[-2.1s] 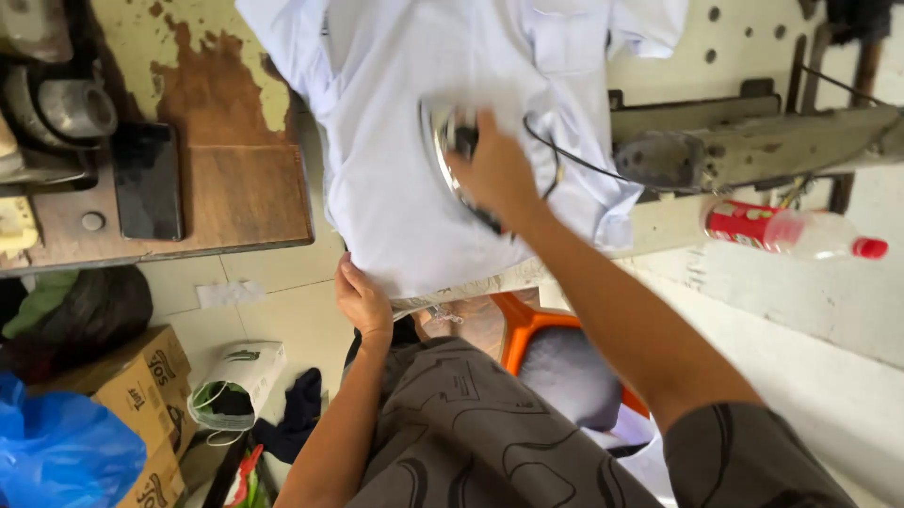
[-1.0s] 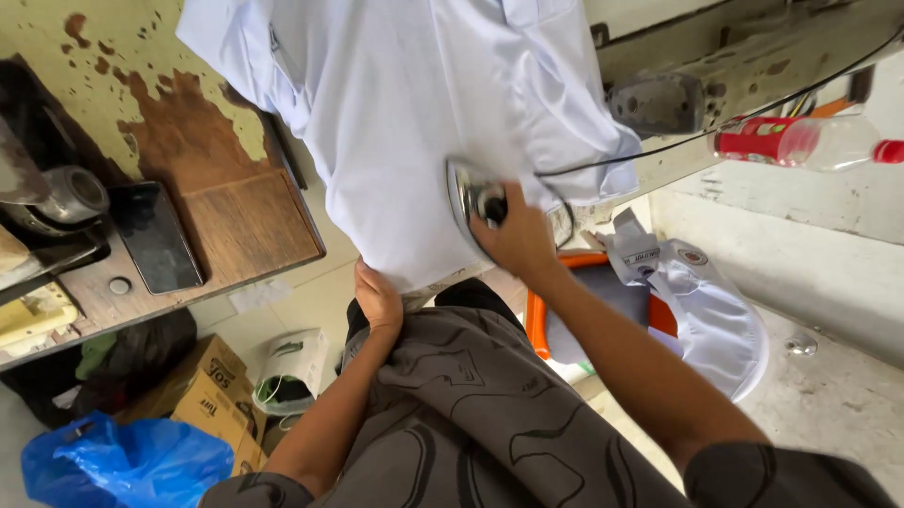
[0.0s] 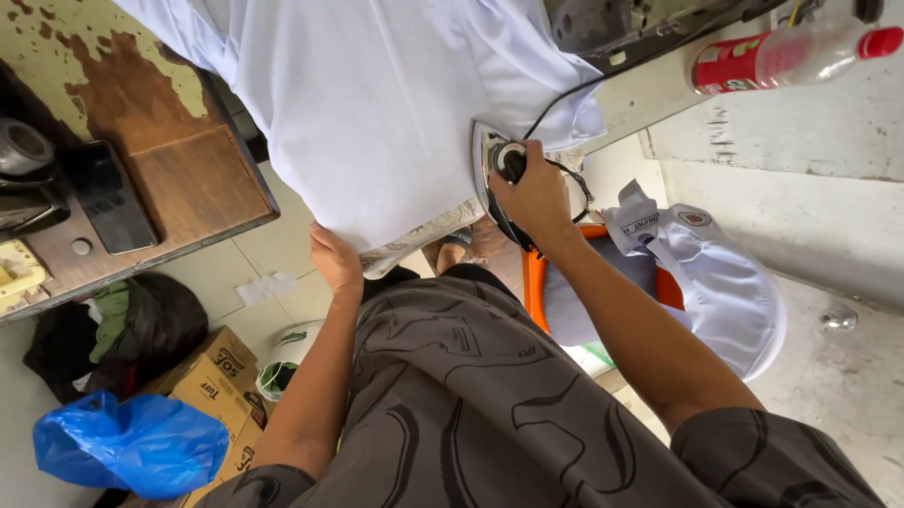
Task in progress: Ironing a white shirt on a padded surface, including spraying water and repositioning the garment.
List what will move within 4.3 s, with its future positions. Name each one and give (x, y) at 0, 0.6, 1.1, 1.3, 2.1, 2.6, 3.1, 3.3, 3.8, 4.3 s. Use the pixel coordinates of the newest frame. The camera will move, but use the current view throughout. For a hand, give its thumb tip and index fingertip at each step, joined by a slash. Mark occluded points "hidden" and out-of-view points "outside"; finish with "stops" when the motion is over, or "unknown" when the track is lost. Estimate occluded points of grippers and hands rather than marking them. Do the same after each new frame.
chrome iron with black handle: (504, 181) (513, 152) (518, 159) (543, 217) (727, 116) (695, 81) stops
white uniform shirt with name tag: (388, 85) (375, 78) (380, 78) (389, 76) (382, 36) (391, 53) (382, 51) (408, 59) (427, 79) (435, 126)
left hand: (313, 228)/(327, 221) (313, 222)/(329, 220) (316, 223)/(329, 222) (315, 227)/(329, 225) (326, 247)/(320, 247) (329, 249)/(307, 246) (315, 265)/(299, 258) (317, 267)/(301, 261) (323, 276)/(310, 272) (390, 331)/(380, 325)
right hand: (493, 175)/(519, 152) (503, 135)/(535, 121) (504, 147)/(537, 129) (534, 214)/(561, 193) (730, 155)/(789, 129) (693, 128)/(757, 111) (557, 131)/(550, 135) (576, 115)/(571, 125) (613, 172)/(608, 170) (627, 229)/(625, 226)

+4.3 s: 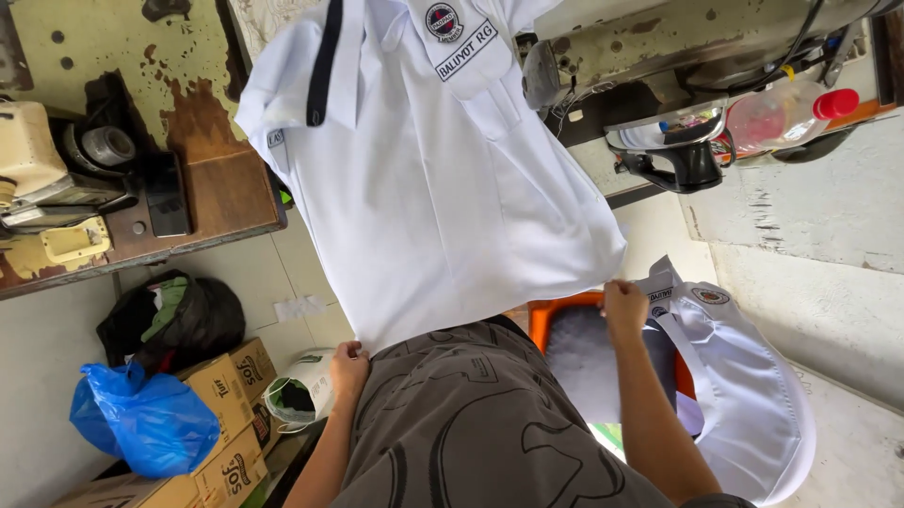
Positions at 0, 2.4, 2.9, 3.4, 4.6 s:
chrome iron with black handle: (670, 147) (425, 132) (426, 135) (438, 131) (454, 118)
white uniform shirt with name tag: (431, 169) (397, 59) (433, 71) hidden (398, 74)
left hand: (366, 353)/(359, 345) outside outside unknown
right hand: (608, 287)/(611, 286) (385, 86)/(422, 74) (392, 97)/(428, 82) (410, 86)/(447, 85) (422, 65)/(457, 80)

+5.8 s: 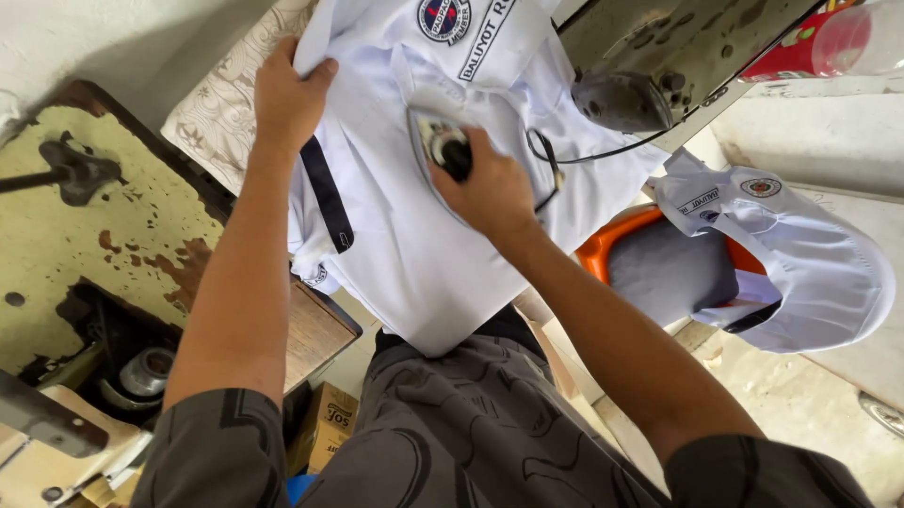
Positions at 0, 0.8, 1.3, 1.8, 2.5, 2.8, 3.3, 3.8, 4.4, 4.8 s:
chrome iron with black handle: (455, 162) (487, 231) (420, 109) (431, 97) (427, 105) (404, 119) (383, 116) (346, 168) (311, 171) (287, 163)
white uniform shirt with name tag: (438, 169) (434, 157) (423, 153) (427, 154) (432, 152) (426, 158) (420, 170) (431, 177) (405, 175) (429, 162)
left hand: (331, 63)/(319, 49) (332, 61)/(314, 43) (366, 45)/outside outside (281, 62)/(278, 53) (254, 32)/(230, 41) (234, 137)/(221, 125) (236, 184)/(229, 168) (293, 257)/(269, 243) (381, 268)/(367, 250)
right hand: (433, 169)/(464, 139) (471, 240)/(494, 203) (394, 106)/(428, 72) (409, 78)/(452, 60) (404, 87)/(443, 75) (374, 111)/(404, 76) (351, 117)/(379, 83) (331, 182)/(331, 126) (292, 188)/(294, 143) (284, 186)/(265, 144)

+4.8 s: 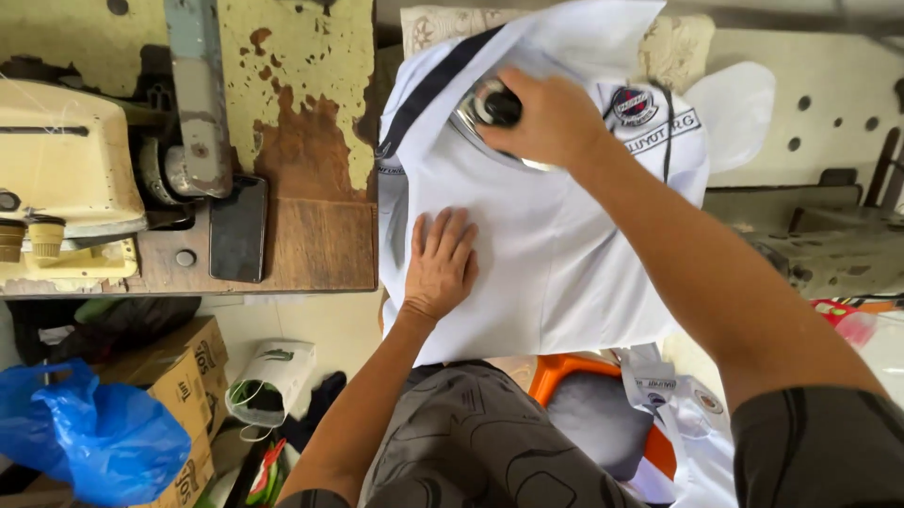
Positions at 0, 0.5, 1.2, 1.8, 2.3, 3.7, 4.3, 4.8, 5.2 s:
chrome iron with black handle: (503, 119) (553, 115) (492, 180) (498, 238) (535, 236) (561, 142) (552, 140) (544, 145) (506, 198)
left hand: (471, 252)/(473, 230) (472, 256)/(474, 233) (493, 395)/(503, 384) (450, 194)/(469, 183) (499, 140)/(510, 109) (474, 130)/(497, 99) (486, 140)/(477, 152) (432, 173)/(445, 171) (314, 81)/(319, 132)
right hand: (483, 132)/(501, 93) (529, 109)/(556, 81) (479, 204)/(479, 161) (484, 255)/(510, 225) (534, 225)/(562, 233) (566, 113)/(589, 127) (551, 116)/(576, 125) (534, 116)/(569, 116) (496, 180)/(533, 175)

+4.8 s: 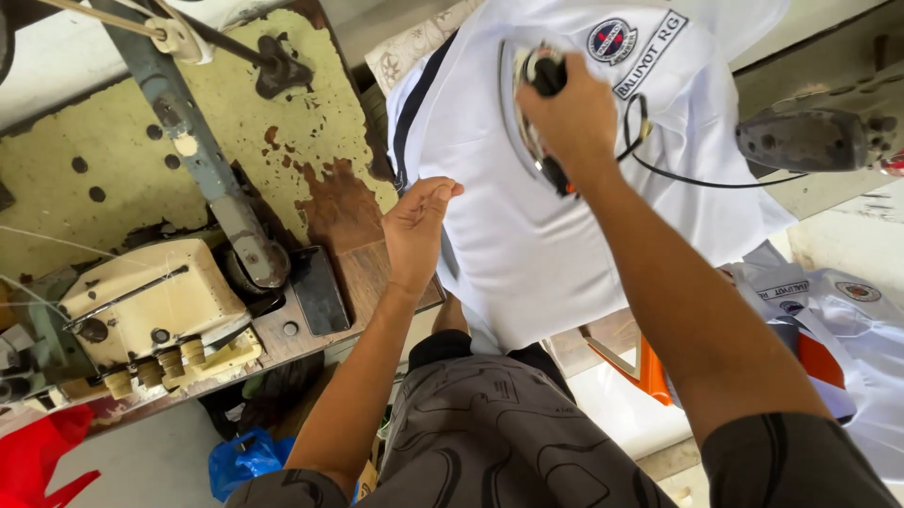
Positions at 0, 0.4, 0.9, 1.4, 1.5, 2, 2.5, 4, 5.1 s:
chrome iron with black handle: (544, 110) (527, 176) (506, 151) (699, 364) (829, 348) outside stops
white uniform shirt with name tag: (565, 155) (565, 155) (565, 155) (565, 155) (565, 155) (565, 155) (568, 164) hidden (607, 199)
left hand: (441, 190)/(452, 184) (323, 155)/(343, 193) (367, 71)/(365, 121) (413, 187)/(407, 180) (400, 235)/(399, 242) (486, 334)/(488, 339) (487, 105)/(430, 56) unknown
right hand: (516, 95)/(552, 77) (505, 168)/(540, 146) (489, 161)/(507, 129) (690, 358)/(717, 336) (825, 354)/(857, 351) outside (663, 309)/(666, 275) (677, 295)/(712, 304) (635, 305)/(624, 304)

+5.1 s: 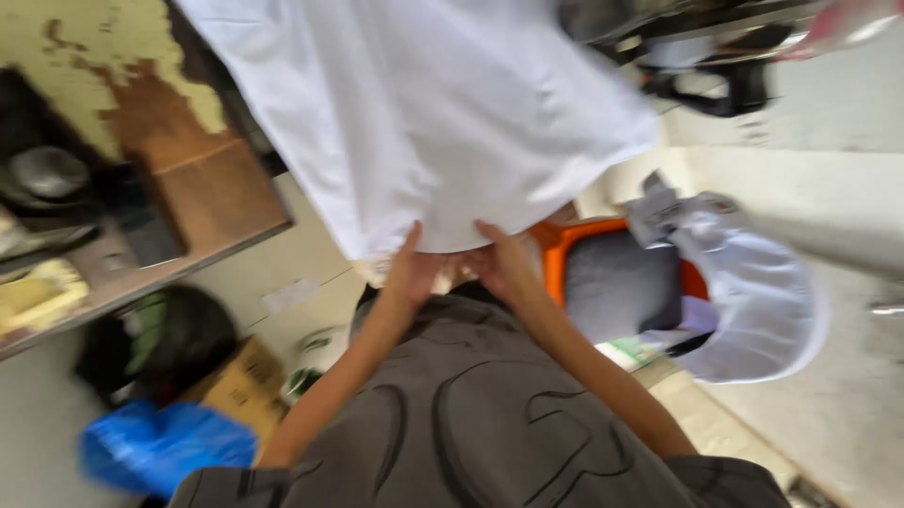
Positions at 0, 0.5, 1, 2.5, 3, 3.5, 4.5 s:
white uniform shirt with name tag: (438, 106) (428, 110) (423, 89) (438, 85) stops
plastic bottle with red cap and label: (840, 25) (819, 54) outside (337, 126) (440, 315) (601, 327) (894, 98)
left hand: (409, 219)/(437, 224) (401, 306)/(405, 303) (352, 250)/(351, 253) (339, 338)/(345, 332) (391, 352)/(393, 348) (405, 363)/(404, 360) (262, 262)/(259, 258)
right hand: (481, 220)/(476, 222) (746, 79)/(817, 64) (892, 135)/outside (342, 123)/(372, 84) (423, 319)/(430, 250) (560, 317)/(583, 263) (815, 101)/(876, 92)

